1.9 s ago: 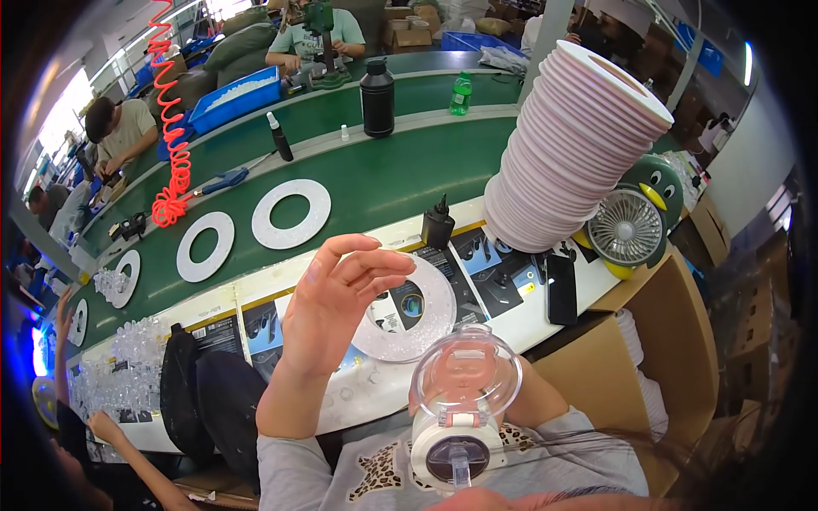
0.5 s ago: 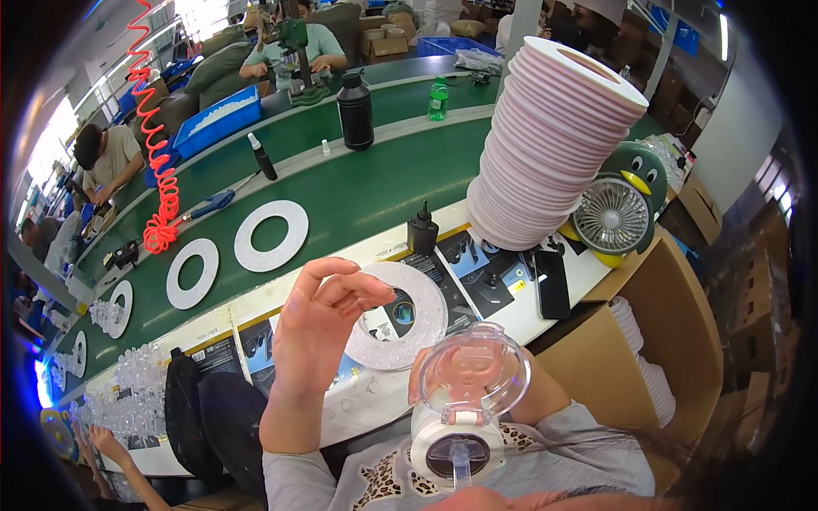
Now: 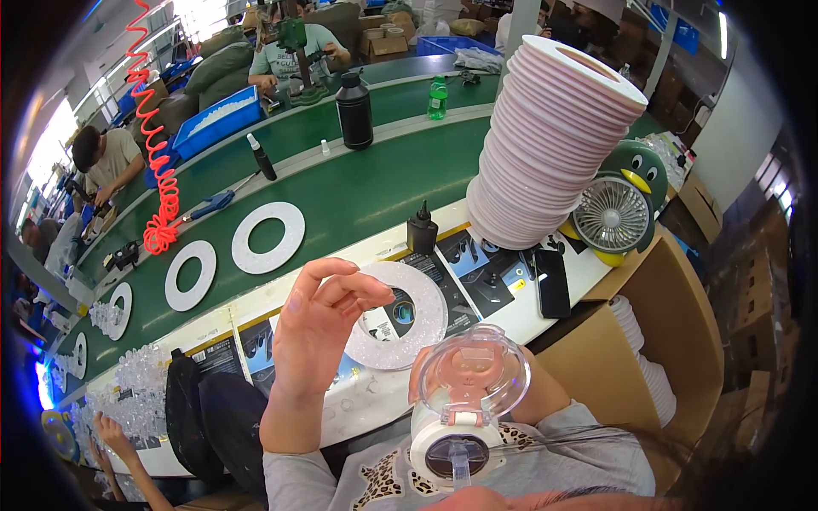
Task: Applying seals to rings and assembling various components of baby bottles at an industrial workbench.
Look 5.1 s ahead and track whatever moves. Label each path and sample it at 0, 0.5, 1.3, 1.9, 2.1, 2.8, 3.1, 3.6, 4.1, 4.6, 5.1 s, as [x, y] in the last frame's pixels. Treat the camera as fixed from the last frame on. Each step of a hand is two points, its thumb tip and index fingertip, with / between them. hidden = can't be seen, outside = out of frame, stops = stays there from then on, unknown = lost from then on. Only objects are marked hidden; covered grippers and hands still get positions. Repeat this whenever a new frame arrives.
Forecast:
right hand: [472, 429]/[415, 390] [472, 428]/[417, 389] [483, 428]/[428, 395] [478, 434]/[429, 389] [468, 429]/[432, 387] [472, 432]/[425, 387] [465, 437]/[405, 396] stops

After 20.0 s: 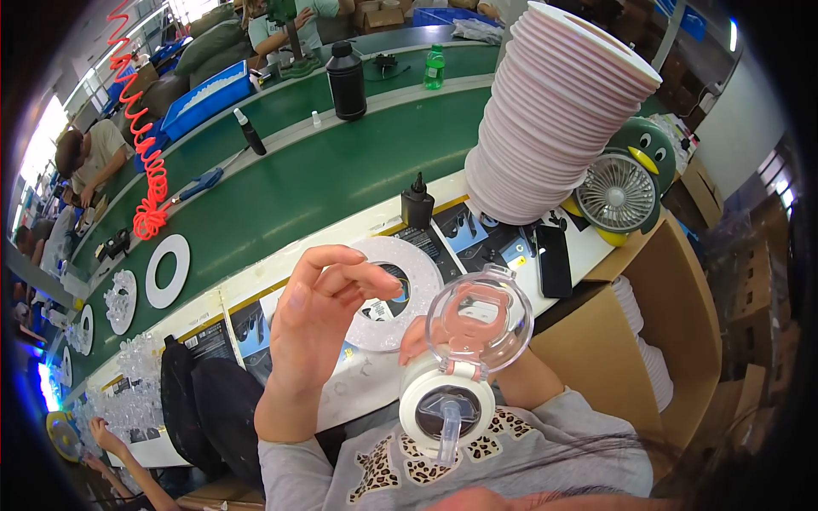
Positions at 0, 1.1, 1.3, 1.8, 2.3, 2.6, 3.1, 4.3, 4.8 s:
white insulated bottle body: [445, 369] [417, 341] [436, 351] [466, 369] [453, 383] [476, 303] [433, 325] [439, 351] [436, 351]
clear and pink flip-top bottle lid with straw: [463, 368] [386, 289] [410, 295] [440, 351] [445, 372] [455, 288] [375, 297] [329, 412] [326, 409]
left hand: [289, 280]/[357, 255] [381, 343]/[382, 246] [414, 375]/[380, 209] [448, 434]/[474, 310] [450, 449]/[472, 327] [476, 331]/[433, 244] [412, 354]/[343, 243] [361, 496]/[261, 334] [349, 476]/[257, 333]
right hand: [459, 414]/[413, 363] [431, 370]/[388, 313] [457, 377]/[399, 291] [454, 377]/[416, 309] [447, 366]/[437, 300] [450, 305]/[451, 262] [412, 361]/[420, 289] [408, 374]/[454, 314] [407, 372]/[449, 311]

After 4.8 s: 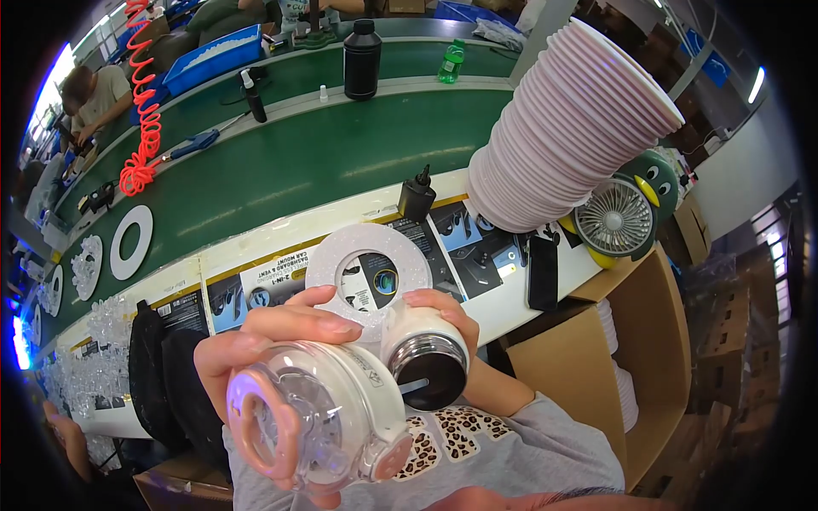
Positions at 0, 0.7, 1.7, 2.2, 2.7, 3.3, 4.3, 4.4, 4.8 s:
white insulated bottle body: [423, 351] [422, 352] [421, 353] [420, 353] [419, 352] [428, 319] [415, 353] [416, 363] [411, 339]
clear and pink flip-top bottle lid with straw: [320, 415] [319, 417] [314, 422] [316, 420] [314, 428] [372, 339] [407, 303] [407, 308] [414, 274]
left hand: [338, 484]/[248, 324] [343, 483]/[245, 323] [325, 463]/[221, 341] [371, 497]/[236, 354] [336, 469]/[233, 349] [403, 423]/[337, 271] [397, 361]/[402, 251] [388, 370]/[405, 257] [397, 342]/[406, 206]

